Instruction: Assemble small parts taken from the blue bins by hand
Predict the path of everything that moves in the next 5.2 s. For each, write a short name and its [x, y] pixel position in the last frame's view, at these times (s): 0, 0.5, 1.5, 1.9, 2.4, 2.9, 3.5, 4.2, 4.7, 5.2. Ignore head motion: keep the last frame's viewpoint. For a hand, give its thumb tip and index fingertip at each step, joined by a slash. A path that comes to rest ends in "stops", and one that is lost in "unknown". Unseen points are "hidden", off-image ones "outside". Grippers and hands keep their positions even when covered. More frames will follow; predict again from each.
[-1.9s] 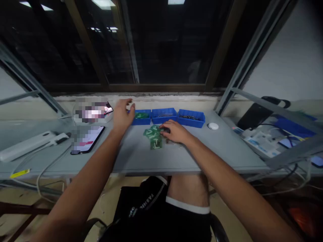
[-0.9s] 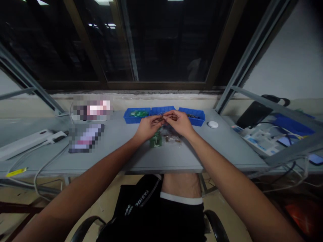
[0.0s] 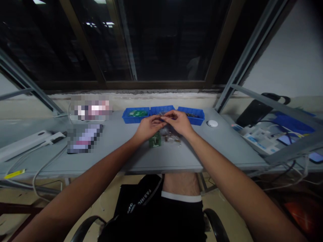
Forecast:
left hand: [166, 125]/[164, 118] [164, 121]/[162, 117] [162, 119]/[161, 117] [162, 119]/[160, 117] [163, 121]/[162, 120] [163, 120]/[161, 117] [159, 118]/[157, 111] [161, 119]/[161, 116] [161, 117]/[159, 115] [160, 119]/[160, 119]
right hand: [162, 118]/[164, 117] [165, 116]/[166, 113] [164, 115]/[166, 112] [164, 118]/[164, 116] [169, 118]/[165, 118] [163, 118]/[165, 111] [165, 123]/[162, 122] [167, 115]/[168, 113] [165, 115]/[167, 112] [169, 119]/[165, 118]

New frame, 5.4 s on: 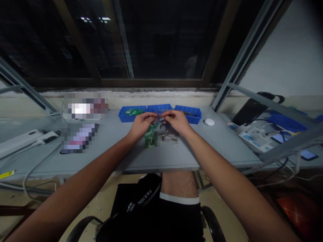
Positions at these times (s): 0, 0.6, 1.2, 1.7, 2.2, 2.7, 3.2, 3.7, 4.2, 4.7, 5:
small clear plastic parts bag: [159, 118] [160, 117] [158, 116] [158, 116] [158, 118] [159, 116] [161, 112] hidden hidden hidden hidden
small clear plastic parts bag: hidden hidden hidden hidden hidden hidden hidden [161, 124] [160, 116] stops
left hand: [155, 118]/[158, 116] [159, 119]/[157, 116] [159, 120]/[157, 114] [159, 118]/[153, 109] [158, 120]/[156, 112] [153, 115]/[151, 108] [153, 114]/[152, 109] [153, 114]/[153, 110] [158, 119]/[156, 113] [157, 117]/[156, 114] [159, 116]/[160, 114]
right hand: [165, 118]/[162, 116] [164, 112]/[166, 111] [160, 118]/[162, 112] [159, 121]/[161, 115] [160, 118]/[160, 117] [161, 116]/[162, 115] [164, 117]/[161, 115] [163, 126]/[159, 124] [164, 116]/[164, 113] [161, 117]/[164, 113] [160, 117]/[160, 113]

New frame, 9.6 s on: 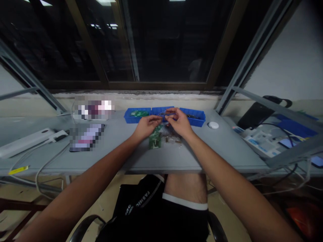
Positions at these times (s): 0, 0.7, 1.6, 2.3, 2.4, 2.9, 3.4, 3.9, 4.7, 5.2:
small clear bag of dark metal parts: hidden hidden [166, 121] [164, 119] [164, 119] [164, 119] [163, 117] [162, 119] [179, 110] hidden
left hand: [164, 121]/[163, 119] [154, 114]/[156, 111] [163, 121]/[164, 120] [165, 121]/[164, 116] [165, 122]/[163, 116] [164, 123]/[162, 118] [163, 119]/[160, 113] [164, 121]/[161, 115] [162, 118]/[160, 115] [154, 110]/[157, 113]
right hand: [165, 117]/[166, 112] [169, 117]/[164, 115] [167, 120]/[168, 116] [166, 121]/[164, 120] [167, 122]/[163, 120] [167, 121]/[163, 121] [168, 122]/[162, 113] [165, 124]/[161, 120] [182, 113]/[180, 111] [153, 146]/[150, 133]

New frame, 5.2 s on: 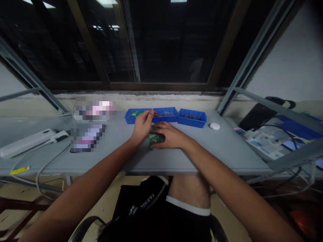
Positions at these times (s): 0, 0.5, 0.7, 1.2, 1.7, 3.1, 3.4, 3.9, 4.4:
small clear bag with green part: hidden hidden hidden [159, 129] [167, 115] [163, 119] stops
left hand: [155, 111]/[157, 114] [155, 112]/[158, 115] [157, 115]/[158, 114] [159, 118]/[160, 116] [160, 117]/[160, 117] [163, 123]/[161, 116] stops
right hand: [153, 147]/[150, 134] [161, 131]/[158, 132] [166, 124]/[164, 124] [160, 134]/[156, 133] [168, 115]/[167, 114] [162, 124]/[165, 119] [163, 123]/[166, 118] stops

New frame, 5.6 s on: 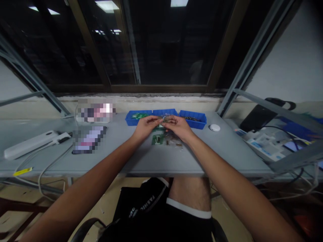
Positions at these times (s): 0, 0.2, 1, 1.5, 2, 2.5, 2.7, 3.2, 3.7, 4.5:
right hand: [162, 125]/[165, 122] [162, 124]/[166, 121] [166, 119]/[169, 116] [166, 117]/[168, 117] [164, 123]/[166, 119] [169, 122]/[165, 120] [168, 121]/[165, 122] [164, 123]/[166, 117] [169, 123]/[164, 121] [164, 121]/[167, 116]

